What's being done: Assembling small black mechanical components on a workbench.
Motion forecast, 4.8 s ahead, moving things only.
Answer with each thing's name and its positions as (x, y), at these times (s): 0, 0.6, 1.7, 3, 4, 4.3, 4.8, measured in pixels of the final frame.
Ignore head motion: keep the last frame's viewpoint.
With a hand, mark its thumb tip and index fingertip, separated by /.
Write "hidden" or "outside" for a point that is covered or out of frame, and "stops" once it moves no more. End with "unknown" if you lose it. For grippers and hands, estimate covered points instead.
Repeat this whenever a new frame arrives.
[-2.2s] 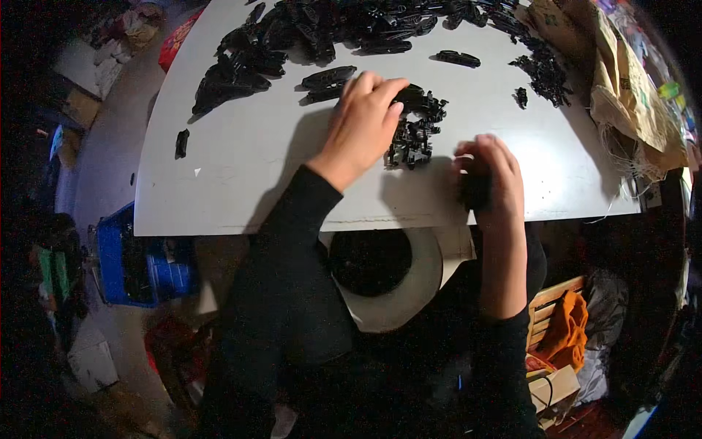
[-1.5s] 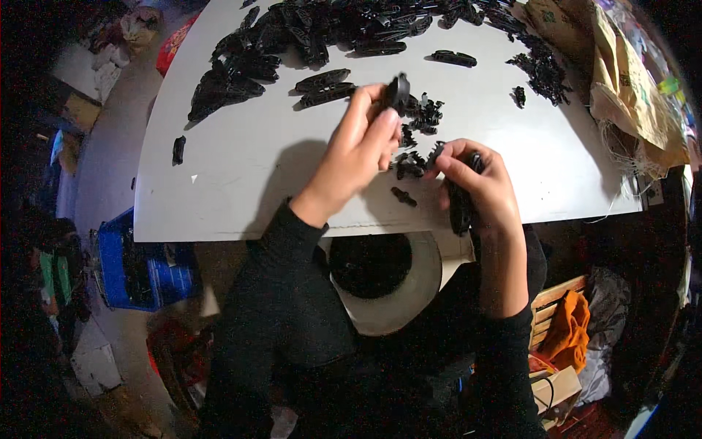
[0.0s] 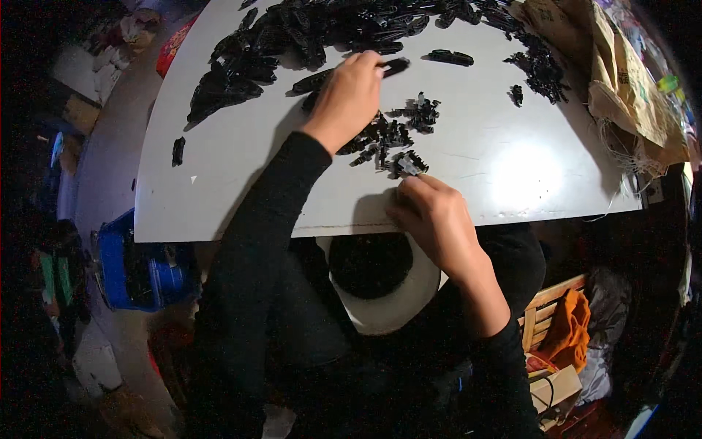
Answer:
black oblong plastic housing: (386, 69) (392, 157) (431, 219) (420, 195) hidden hidden hidden
black oblong plastic housing: (313, 101) (313, 101) (313, 101) (359, 155) (435, 207) (450, 207) (439, 227)
black oblong plastic housing: (314, 81) (314, 81) (314, 81) (314, 81) (314, 81) (314, 64) (326, 150)
left hand: (381, 76)/(382, 69) (377, 153)/(396, 150) (421, 236)/(442, 183) (346, 145)/(364, 128) (378, 166)/(387, 114) (311, 81)/(320, 60) (331, 153)/(325, 135)
right hand: (404, 205)/(407, 193) (410, 205)/(412, 204) (424, 216)/(423, 211) (382, 181)/(386, 183) (459, 174)/(450, 188) (456, 171)/(457, 157) (415, 153)/(428, 154)

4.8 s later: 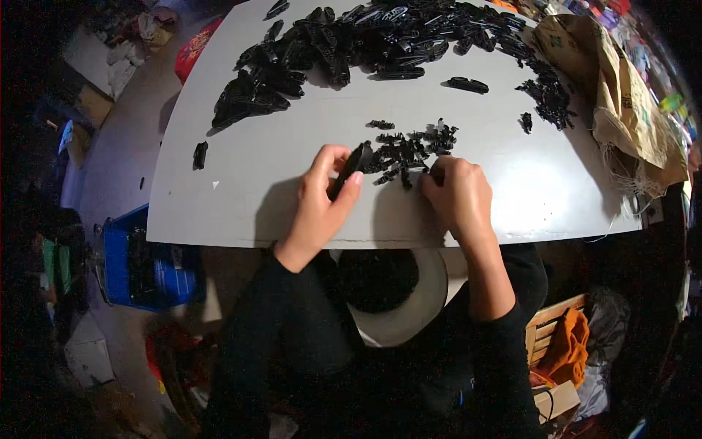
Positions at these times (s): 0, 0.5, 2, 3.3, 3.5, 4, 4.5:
black oblong plastic housing: (457, 245) (444, 267) hidden hidden hidden hidden hidden
black oblong plastic housing: (352, 169) (398, 195) hidden hidden hidden hidden hidden
black oblong plastic housing: hidden hidden (328, 175) (422, 243) (448, 199) (441, 213) (428, 234)
black oblong plastic housing: hidden hidden hidden (352, 159) (352, 159) (350, 197) (388, 211)
black oblong plastic housing: hidden hidden (312, 145) (304, 164) stops
left hand: (357, 172)/(352, 154) (388, 205)/(396, 179) (325, 184)/(323, 161) (411, 266)/(420, 221) (367, 185)/(367, 150) (339, 179)/(353, 164) (386, 225)/(383, 174)
right hand: (432, 177)/(444, 178) (417, 224)/(419, 226) (445, 176)/(456, 176) (409, 249)/(414, 244) (428, 195)/(432, 191) (410, 215)/(415, 211) (391, 231)/(396, 229)

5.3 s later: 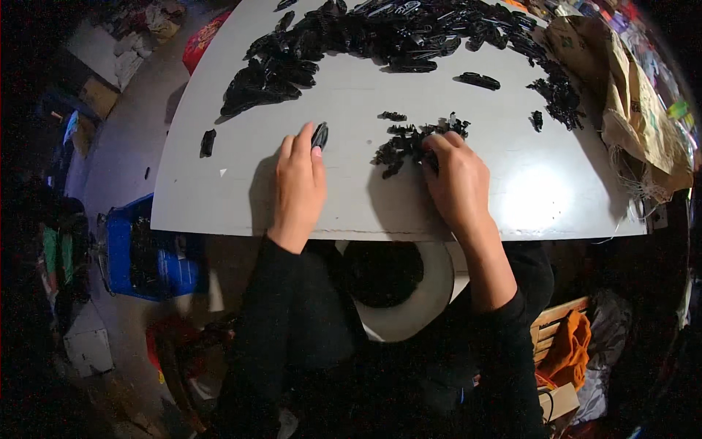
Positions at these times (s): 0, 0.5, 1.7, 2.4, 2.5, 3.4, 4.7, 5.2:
black oblong plastic housing: (432, 161) (431, 248) hidden hidden hidden hidden hidden hidden
black oblong plastic housing: (318, 139) (361, 175) hidden hidden hidden hidden hidden hidden
black oblong plastic housing: hidden hidden hidden hidden hidden (416, 199) (450, 238) (423, 241)
black oblong plastic housing: hidden hidden hidden hidden hidden (295, 188) (346, 204) (378, 218)
left hand: (318, 148)/(304, 120) (352, 176)/(365, 158) (308, 92)/(300, 63) (333, 183)/(346, 161) (340, 182)/(351, 162) (417, 220)/(416, 178) (343, 215)/(346, 193) (381, 240)/(364, 187)
right hand: (433, 163)/(432, 146) (394, 200)/(403, 201) (417, 271)/(418, 256) (417, 200)/(421, 199) (425, 205)/(426, 206) (423, 222)/(427, 221) (418, 224)/(423, 222) (386, 238)/(393, 238)

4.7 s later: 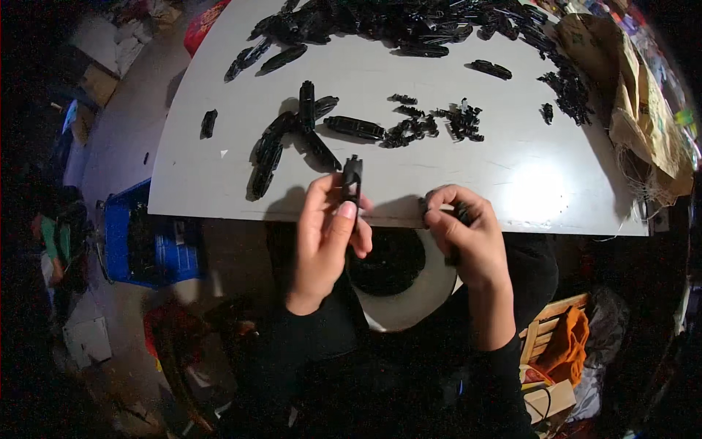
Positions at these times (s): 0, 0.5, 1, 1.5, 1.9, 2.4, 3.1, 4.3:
black oblong plastic housing: (457, 228) (430, 230) hidden hidden hidden hidden hidden hidden
black oblong plastic housing: (351, 189) (385, 204) (421, 215) (445, 136) (463, 206) (438, 221) hidden hidden
black oblong plastic housing: (320, 150) (320, 150) (320, 150) (351, 161) (369, 174) (407, 190) hidden hidden
black oblong plastic housing: (354, 128) (354, 128) (354, 128) (354, 128) (354, 128) (354, 128) (367, 125) (380, 171)
left hand: (347, 200)/(350, 177) (387, 228)/(370, 172) (377, 221)/(382, 172) (343, 174)/(345, 149) (372, 182)/(376, 156) (396, 213)/(397, 161) (352, 137)/(354, 120) (366, 169)/(380, 148)
right hand: (425, 212)/(430, 210) (392, 226)/(398, 226) (425, 202)/(429, 202) (441, 143)/(443, 132) (439, 170)/(442, 172) (404, 202)/(409, 203) (430, 129)/(435, 121) (398, 208)/(401, 205)

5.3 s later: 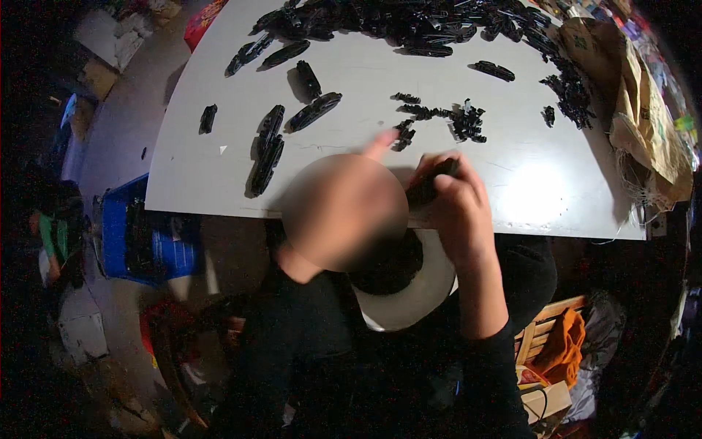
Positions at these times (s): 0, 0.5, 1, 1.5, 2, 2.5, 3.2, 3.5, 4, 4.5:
black oblong plastic housing: (432, 182) (440, 172) (442, 210) (440, 207) hidden hidden hidden hidden hidden hidden
black oblong plastic housing: (314, 111) (337, 130) (389, 171) (410, 191) (430, 136) (412, 209) (423, 260) hidden hidden hidden
black oblong plastic housing: (264, 167) (264, 167) (264, 167) (264, 167) (264, 160) (314, 174) (391, 224) hidden hidden hidden
black oblong plastic housing: (270, 128) (270, 128) (270, 128) (270, 128) (270, 128) (270, 128) (270, 128) (270, 128) (274, 148) (342, 173)
small black toothed clip: hidden (397, 166) (400, 188) hidden hidden hidden hidden hidden hidden hidden
small black toothed clip: hidden hidden hidden hidden hidden hidden hidden hidden (366, 148) (369, 203)
left hand: (388, 177)/(379, 132) (340, 140)/(330, 116) (392, 190)/(386, 146) (401, 216)/(407, 167) (276, 168)/(252, 150) (295, 163)/(324, 147) (387, 245)/(394, 188) (333, 214)/(343, 175) (263, 153)/(271, 138) (333, 177)/(343, 158)
right hand: (430, 182)/(430, 171) (404, 174)/(413, 172) (399, 203)/(404, 203) (400, 197)/(410, 201) (417, 130)/(417, 122) (385, 188)/(382, 179) (388, 232)/(393, 219) (405, 262)/(406, 228) (373, 154)/(378, 150) (375, 207)/(379, 207)

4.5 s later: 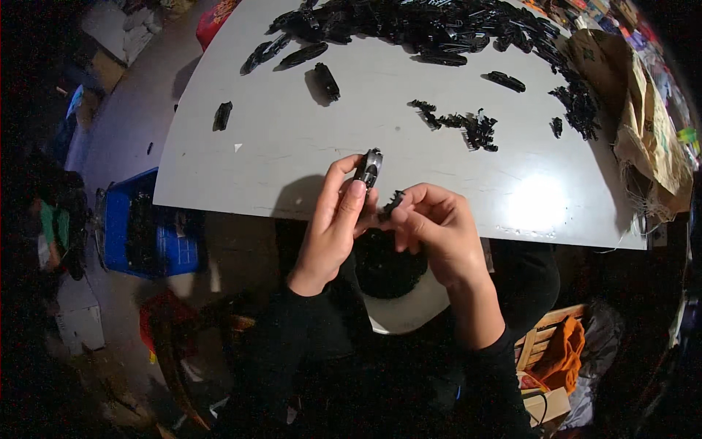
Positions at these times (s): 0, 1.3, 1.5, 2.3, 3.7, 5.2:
black oblong plastic housing: (366, 176) (404, 187) (406, 189) (456, 148) (453, 187) (450, 208)
black oblong plastic housing: (326, 82) (326, 82) (326, 82) (319, 74) (422, 170) hidden
black oblong plastic housing: (303, 55) (303, 55) (303, 55) (303, 55) (303, 55) (400, 152)
small black toothed clip: hidden hidden hidden hidden (421, 104) (408, 194)
left hand: (357, 178)/(365, 160) (401, 208)/(401, 167) (405, 211)/(401, 156) (347, 98)/(336, 82) (414, 194)/(416, 150) (394, 172)/(394, 133)
right hand: (397, 210)/(399, 209) (419, 190)/(424, 194) (411, 203)/(416, 205) (460, 121)/(456, 113) (413, 174)/(421, 178) (415, 194)/(412, 195)

